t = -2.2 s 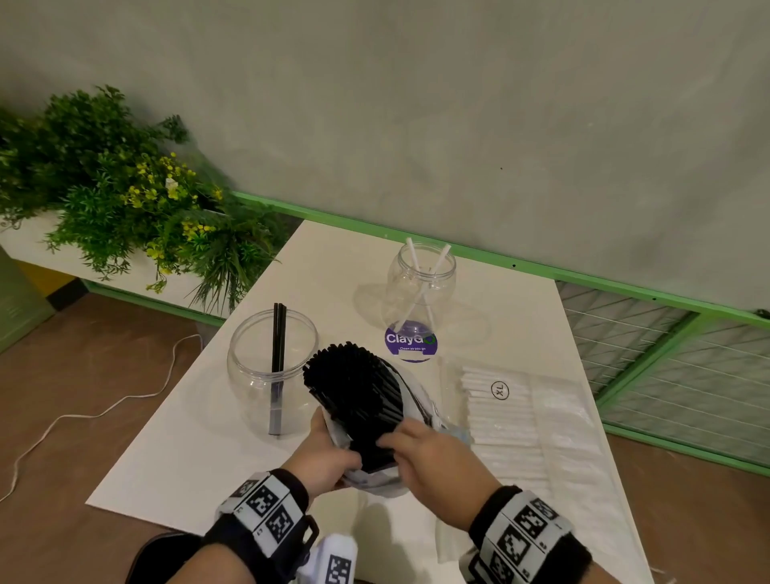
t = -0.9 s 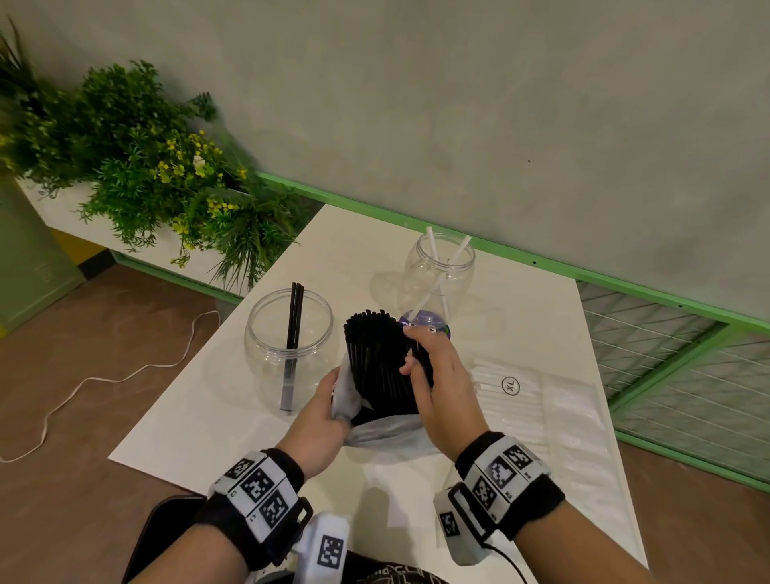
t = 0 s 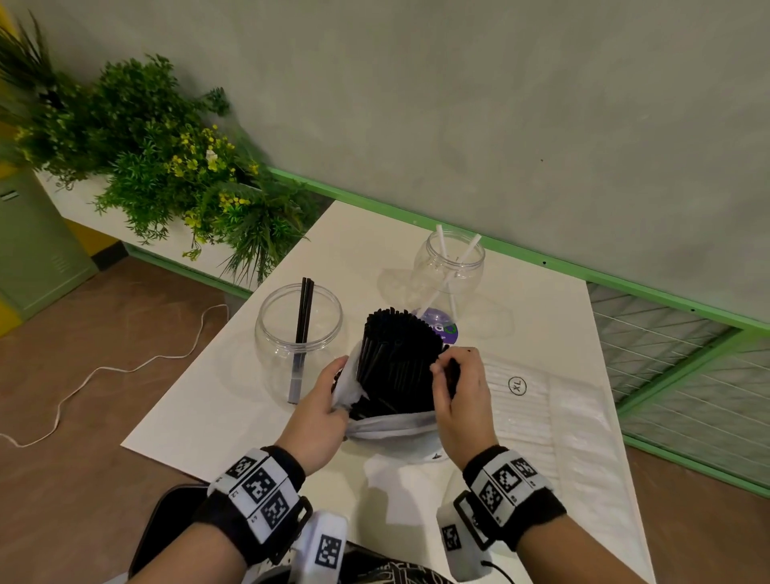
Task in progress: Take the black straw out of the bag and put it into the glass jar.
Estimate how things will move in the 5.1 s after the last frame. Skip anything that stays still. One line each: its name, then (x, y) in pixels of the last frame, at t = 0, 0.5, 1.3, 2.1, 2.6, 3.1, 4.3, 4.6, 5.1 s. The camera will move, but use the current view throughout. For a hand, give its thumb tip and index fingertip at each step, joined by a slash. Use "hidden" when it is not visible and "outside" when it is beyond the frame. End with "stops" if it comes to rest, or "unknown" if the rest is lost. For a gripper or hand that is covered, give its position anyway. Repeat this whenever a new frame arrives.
plastic bag of black straws: (395, 391) (407, 398) (403, 391) (401, 394) (407, 403) (412, 406) (434, 416) (433, 416) (421, 424)
left hand: (338, 409)/(350, 354) (346, 416)/(364, 360) (359, 417)/(365, 375) (370, 436)/(385, 365) (353, 430)/(371, 408) (362, 420)/(375, 408) (407, 483)/(396, 386) (358, 453)/(364, 441) (375, 420)/(384, 405)
right hand: (440, 370)/(436, 360) (456, 370)/(470, 335) (383, 440)/(391, 393) (385, 454)/(386, 407) (433, 400)/(448, 367) (457, 414)/(471, 364) (431, 437)/(442, 417) (435, 457)/(451, 405) (406, 459)/(429, 401)

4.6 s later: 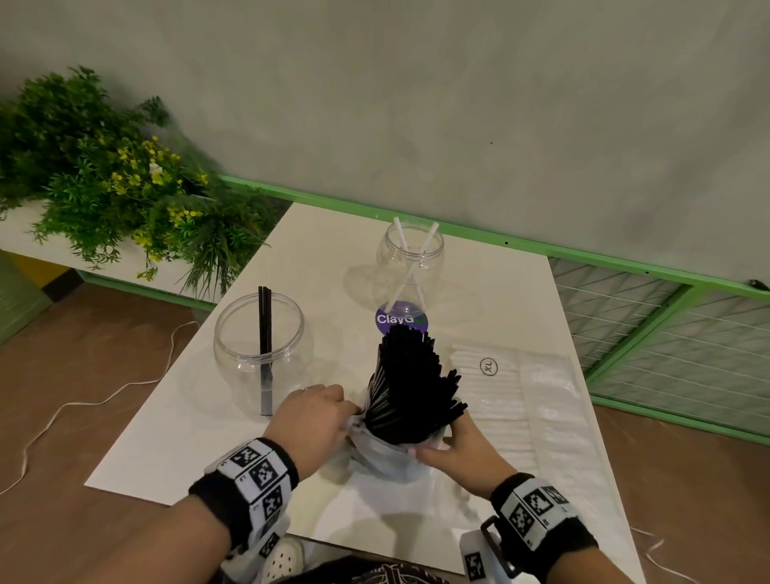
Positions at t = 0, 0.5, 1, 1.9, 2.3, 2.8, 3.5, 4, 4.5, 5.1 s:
plastic bag of black straws: (403, 409) (393, 418) (287, 465) (191, 393) (176, 395) (208, 403) (207, 398) (213, 400) stops
small bundle of black straws: hidden hidden hidden hidden (95, 360) (64, 321) (81, 196) (188, 299) (199, 299) (207, 295)
left hand: (333, 456)/(338, 443) (347, 421)/(355, 405) (246, 478)/(222, 496) (129, 403)/(168, 380) (148, 419)/(181, 372) (169, 416)/(180, 365) (161, 412)/(179, 374) (163, 412)/(181, 373) stops
right hand: (408, 449)/(420, 396) (380, 455)/(399, 394) (284, 498)/(285, 428) (164, 428)/(206, 363) (166, 409)/(192, 376) (200, 342)/(212, 348) (273, 190)/(271, 200) (274, 284)/(285, 267) (281, 268)/(272, 262) (296, 269)/(292, 265)

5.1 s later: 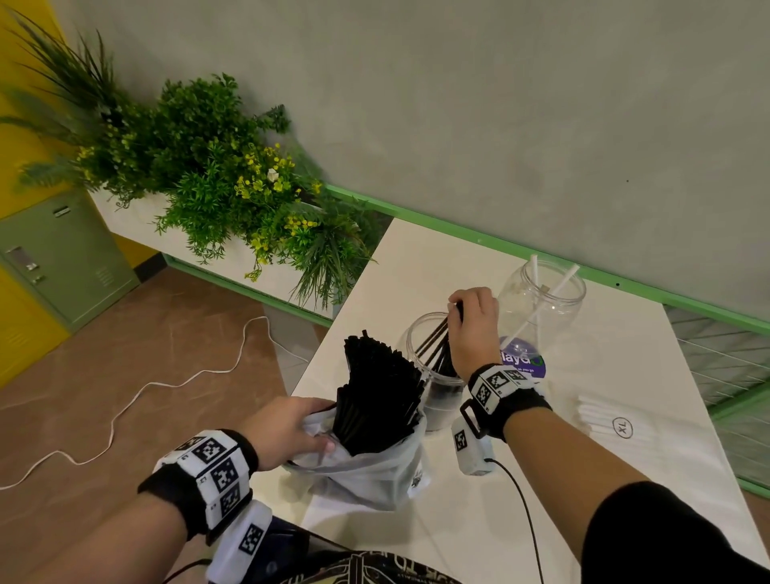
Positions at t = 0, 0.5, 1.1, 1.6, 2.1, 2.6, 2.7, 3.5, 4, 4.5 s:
plastic bag of black straws: (377, 431) (377, 436) (368, 451) (371, 440) (381, 437) (379, 432) (381, 433) stops
bundle of black straws: hidden hidden (398, 426) (429, 410) (444, 384) (455, 366) (455, 364) (484, 331) (522, 317) (529, 286)
left hand: (333, 441)/(344, 403) (332, 444)/(346, 408) (340, 452)/(344, 430) (341, 449)/(351, 427) (346, 443)/(357, 417) (348, 443)/(352, 416) (348, 442)/(351, 420) (348, 440)/(357, 419) stops
right hand: (456, 307)/(451, 302) (471, 327)/(464, 318) (357, 458)/(386, 414) (386, 419)/(418, 384) (404, 373)/(423, 367) (441, 338)/(496, 288) (445, 336)/(483, 289) (499, 280)/(541, 219) (549, 261)/(600, 204) (562, 245)/(628, 203)

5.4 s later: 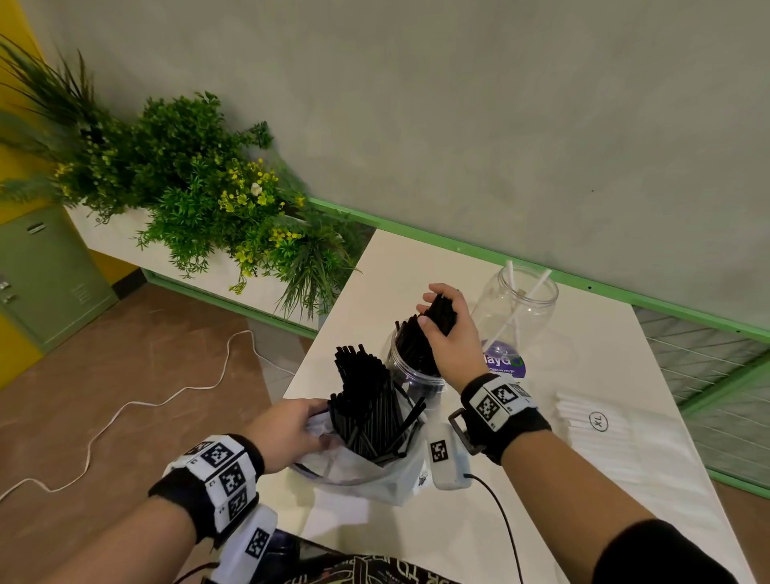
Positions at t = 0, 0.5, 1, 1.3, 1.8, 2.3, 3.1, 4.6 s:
bundle of black straws: (426, 337) (428, 352) (422, 363) (434, 345) (429, 345) (412, 338) (421, 330) (411, 321)
left hand: (339, 436)/(346, 410) (339, 443)/(342, 422) (340, 445)/(344, 418) (341, 446)/(342, 421) (343, 443)/(343, 415) (339, 442)/(337, 427) (338, 439)/(328, 432) (338, 439)/(339, 424)
right hand: (424, 320)/(428, 289) (433, 318)/(420, 300) (404, 327)/(396, 328) (445, 272)/(444, 249) (410, 372)/(427, 310) (386, 333)/(392, 333) (402, 290)/(408, 288) (457, 296)/(456, 279)

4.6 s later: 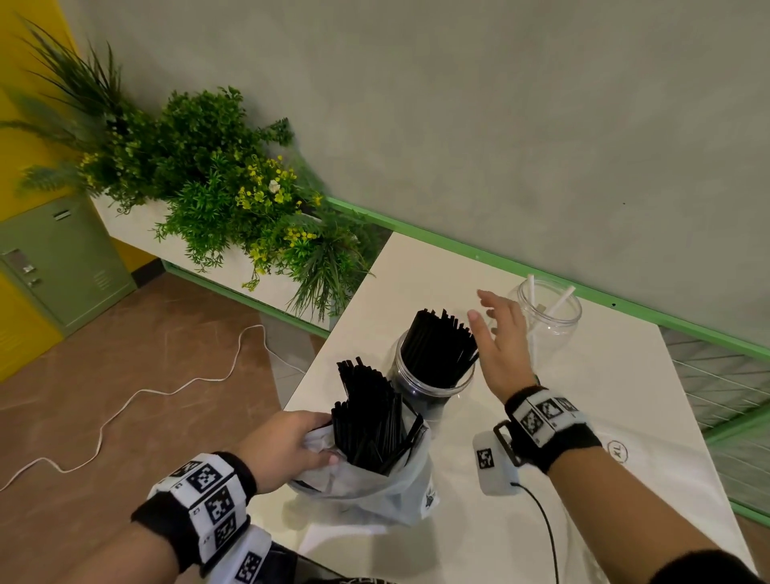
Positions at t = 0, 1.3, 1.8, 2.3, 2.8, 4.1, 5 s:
thick bundle of black straws: hidden (436, 415) (449, 404) (444, 393) (470, 393) (509, 320) (483, 345)
round glass jar for black straws: (430, 379) (430, 379) (430, 379) (430, 379) (430, 379) (430, 379) (437, 394)
left hand: (341, 458)/(342, 444) (345, 450)/(349, 426) (342, 446)/(350, 427) (344, 443)/(350, 425) (352, 444)/(351, 429) (351, 450)/(349, 418) (352, 448)/(354, 425)
right hand: (474, 315)/(474, 295) (405, 407)/(429, 389) (445, 354)/(486, 313) (442, 349)/(462, 313) (472, 327)/(501, 294) (530, 261)/(573, 239) (482, 308)/(514, 295)

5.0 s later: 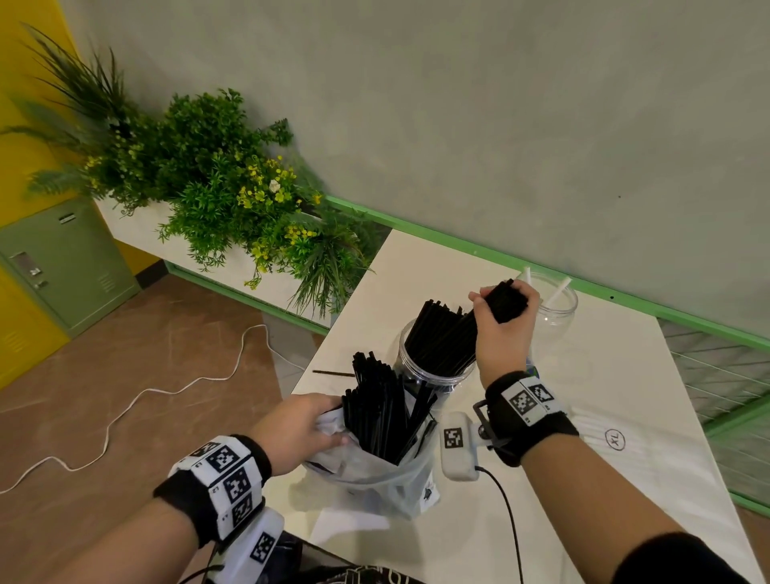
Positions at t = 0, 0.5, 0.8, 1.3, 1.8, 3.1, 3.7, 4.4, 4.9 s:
plastic bag of black straws: (383, 446) (386, 448) (384, 448) (371, 447) (329, 452) (326, 440) (357, 442) (364, 443) (365, 443)
thick bundle of black straws: (475, 328) (483, 338) (484, 340) (459, 348) (456, 341) (443, 352) (443, 352) (449, 343) (452, 349)
single black straw: (337, 373) (337, 373) (337, 373) (337, 373) (337, 373) (449, 279) hidden hidden hidden
round glass jar for black straws: (432, 376) (450, 381) (451, 384) (445, 389) (424, 397) (441, 390) stops
left hand: (352, 433)/(354, 412) (357, 433)/(362, 409) (350, 437)/(352, 429) (337, 437)/(339, 446) (277, 439)/(278, 447) (281, 417)/(297, 423) (317, 413)/(330, 412) (323, 414)/(321, 419) (323, 412)/(315, 421)
right hand: (476, 297)/(507, 283) (480, 315)/(502, 298) (480, 316)/(509, 294) (468, 336)/(473, 315) (422, 339)/(412, 323) (435, 319)/(438, 308) (478, 332)/(506, 299) (443, 305)/(456, 296) (447, 304)/(453, 305)

